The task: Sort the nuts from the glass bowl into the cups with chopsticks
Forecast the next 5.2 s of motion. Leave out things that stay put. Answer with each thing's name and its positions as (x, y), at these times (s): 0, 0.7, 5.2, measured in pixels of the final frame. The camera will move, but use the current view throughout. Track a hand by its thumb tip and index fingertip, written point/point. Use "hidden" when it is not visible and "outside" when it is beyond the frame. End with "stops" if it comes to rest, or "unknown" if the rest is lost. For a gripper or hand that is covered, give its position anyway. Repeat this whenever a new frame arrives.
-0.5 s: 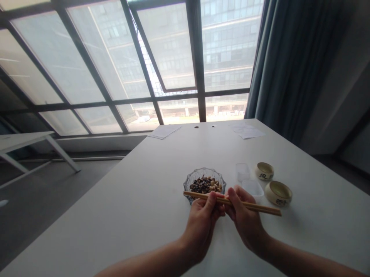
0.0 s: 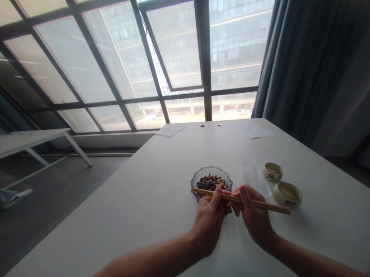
pair of wooden chopsticks: (240, 201) (241, 213) (226, 177)
left hand: (221, 187)/(231, 198) (218, 198)/(228, 210) unknown
right hand: (239, 186)/(235, 203) (233, 201)/(228, 212) (216, 171)/(218, 184)

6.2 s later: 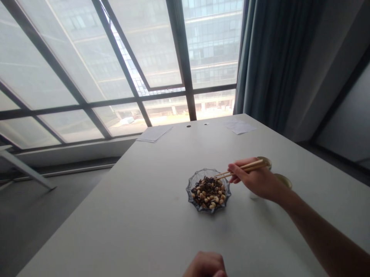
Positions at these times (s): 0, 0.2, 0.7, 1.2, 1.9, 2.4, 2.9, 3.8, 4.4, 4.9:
pair of wooden chopsticks: (238, 170) (239, 173) (234, 184) (240, 180) (250, 173) (308, 152) (277, 153) (235, 176) stops
right hand: (227, 167)/(229, 178) (226, 171)/(230, 182) (218, 185)/(223, 193) (223, 178)/(228, 187) (232, 171)/(236, 180) (283, 147)/(294, 155) (255, 145)/(255, 156) (220, 177)/(224, 186) stops

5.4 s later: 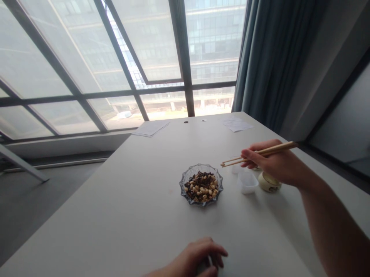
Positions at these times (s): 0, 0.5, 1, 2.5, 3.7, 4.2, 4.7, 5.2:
pair of wooden chopsticks: (258, 154) (293, 158) (322, 168) (250, 201) (250, 207) (244, 205) (256, 198) (293, 176)
small tan nut: (223, 165) (239, 154) (259, 149) hidden hidden hidden hidden hidden
left hand: (217, 271)/(228, 260) (216, 271)/(234, 259) (213, 255)/(230, 252) (219, 276)/(231, 257) outside/(232, 259) outside/(233, 259) outside/(233, 259) outside/(233, 259)
right hand: (239, 152)/(242, 161) (277, 149)/(273, 155) (316, 155)/(308, 159) (248, 190)/(239, 197) (244, 195)/(236, 201) (237, 195)/(230, 202) (252, 187)/(243, 190) (296, 167)/(286, 170)

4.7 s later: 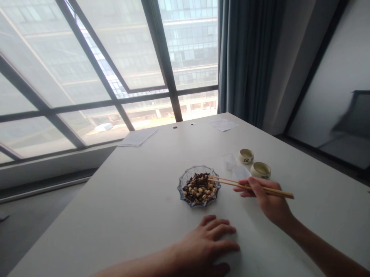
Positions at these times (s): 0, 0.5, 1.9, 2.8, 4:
pair of wooden chopsticks: (251, 187) (279, 163) (331, 177) (258, 175) (270, 169)
right hand: (247, 178)/(240, 183) (280, 155)/(272, 159) (324, 166)/(318, 171) (257, 166)/(251, 173) (266, 161)/(259, 163)

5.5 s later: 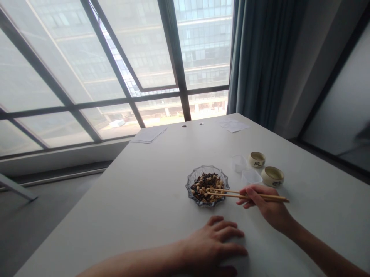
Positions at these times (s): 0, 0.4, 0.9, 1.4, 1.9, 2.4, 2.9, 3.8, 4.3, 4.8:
pair of wooden chopsticks: (247, 195) (249, 195) (279, 179) (295, 168) (270, 183) (249, 193) (259, 187) (298, 168) (267, 186) (251, 196)
right hand: (245, 187)/(241, 194) (247, 186)/(242, 193) (274, 170)/(268, 173) (294, 159)/(288, 164) (269, 174)/(261, 178) (245, 186)/(240, 192) (255, 179)/(249, 183) (296, 159)/(291, 164) (262, 178)/(255, 182) (242, 188)/(238, 196)

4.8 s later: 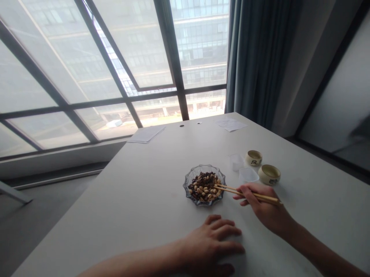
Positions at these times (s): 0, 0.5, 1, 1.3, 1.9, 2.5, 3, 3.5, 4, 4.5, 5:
pair of wooden chopsticks: (248, 194) (278, 177) (297, 164) (293, 166) (253, 195) (246, 197) (287, 171) (291, 168) (235, 198) stops
right hand: (239, 186)/(235, 195) (270, 168)/(264, 171) (296, 155)/(289, 160) (292, 157)/(284, 161) (245, 189)/(239, 195) (238, 190)/(234, 199) (281, 161)/(275, 165) (288, 158)/(280, 163) (236, 193)/(229, 199) (233, 192)/(228, 199) (235, 189)/(229, 195)

